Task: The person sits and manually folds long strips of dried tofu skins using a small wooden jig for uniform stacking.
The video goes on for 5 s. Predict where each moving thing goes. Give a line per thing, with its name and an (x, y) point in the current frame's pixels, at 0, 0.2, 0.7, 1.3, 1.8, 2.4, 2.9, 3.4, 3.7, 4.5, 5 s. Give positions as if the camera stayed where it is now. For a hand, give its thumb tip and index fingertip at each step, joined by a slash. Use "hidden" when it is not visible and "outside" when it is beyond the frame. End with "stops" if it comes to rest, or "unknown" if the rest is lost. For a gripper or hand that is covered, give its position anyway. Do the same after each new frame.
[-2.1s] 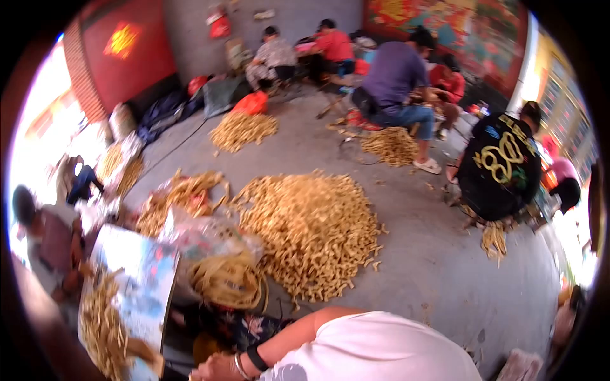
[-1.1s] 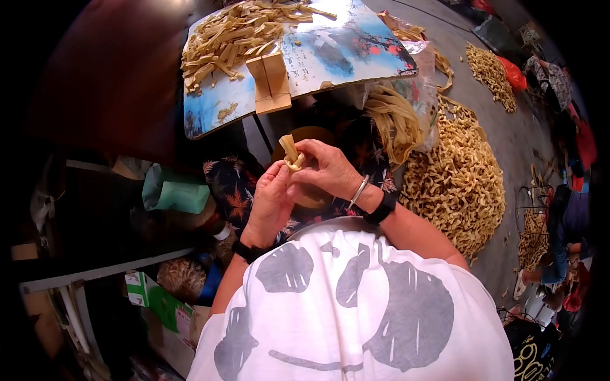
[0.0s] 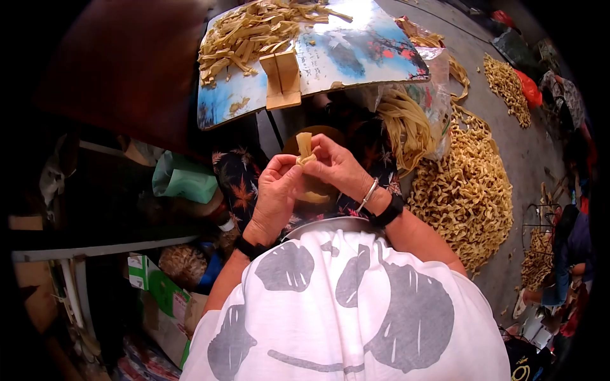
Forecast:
long tofu skin strip: (305, 154) (310, 155) (317, 151) (306, 133) (276, 68) (253, 87) (286, 130) (305, 171) (316, 183) (316, 174) (314, 151)
left hand: (299, 164)/(299, 156) (304, 166)/(303, 164) (309, 168)/(315, 174) (296, 144)/(300, 152) (265, 68)/(262, 70) (252, 89)/(257, 92) (286, 136)/(287, 131) (296, 157)/(308, 165) (306, 168)/(310, 165) (302, 168)/(313, 145) (298, 142)/(323, 113)
right hand: (303, 163)/(305, 151) (301, 169)/(304, 155) (310, 150)/(317, 146) (310, 118)/(312, 122) (290, 63)/(293, 63) (303, 72)/(299, 73) (294, 146)/(299, 127) (301, 176)/(300, 171) (312, 187)/(307, 174) (323, 166)/(320, 168) (323, 132)/(316, 131)

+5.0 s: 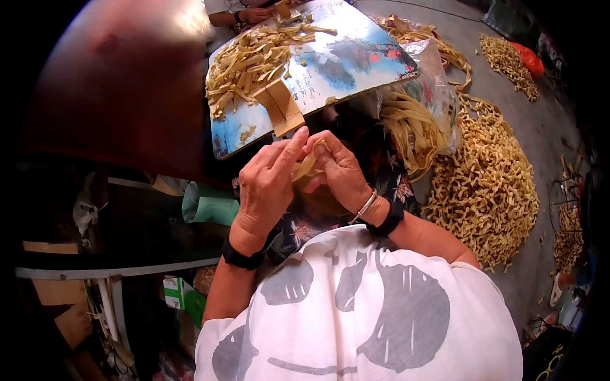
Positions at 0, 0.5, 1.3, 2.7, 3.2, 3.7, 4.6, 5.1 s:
long tofu skin strip: (305, 167) (290, 155) (291, 157) (302, 170) (298, 171) (275, 120) (266, 133) (290, 157)
left hand: (290, 161)/(304, 133) (278, 157)/(282, 143) (287, 165)/(288, 163) (290, 179)/(290, 176) (295, 187)/(303, 189) (268, 127)/(267, 128) (266, 134)/(269, 130) (286, 169)/(295, 172)
right hand: (312, 148)/(306, 149) (294, 159)/(295, 151) (296, 163)/(294, 148) (290, 179)/(293, 180) (295, 173)/(297, 174) (284, 110)/(287, 110) (303, 131)/(306, 135) (290, 164)/(289, 161)

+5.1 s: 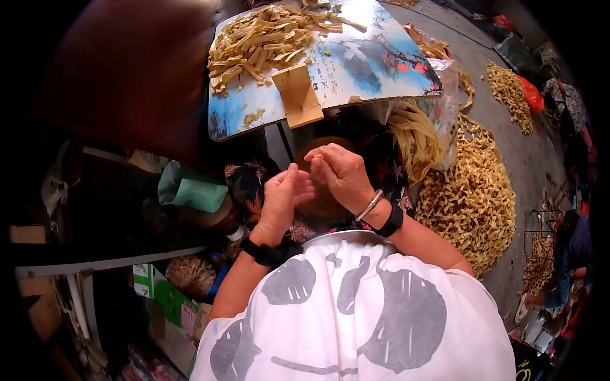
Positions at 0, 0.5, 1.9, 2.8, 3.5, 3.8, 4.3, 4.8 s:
long tofu skin strip: (306, 154) (328, 187) (319, 172) (329, 162) (315, 142) (296, 95) (276, 110) (319, 130)
left hand: (298, 165)/(307, 170) (316, 190)/(323, 177) (302, 165)/(304, 161) (320, 182)/(321, 181) (305, 151)/(308, 152) (282, 102)/(284, 105) (274, 91)/(280, 96) (312, 140)/(316, 136)
right hand: (312, 164)/(310, 159) (334, 170)/(331, 174) (331, 180)/(336, 180) (322, 173)/(321, 174) (319, 138)/(316, 140) (313, 84)/(310, 87) (314, 83)/(313, 85) (311, 137)/(310, 125)

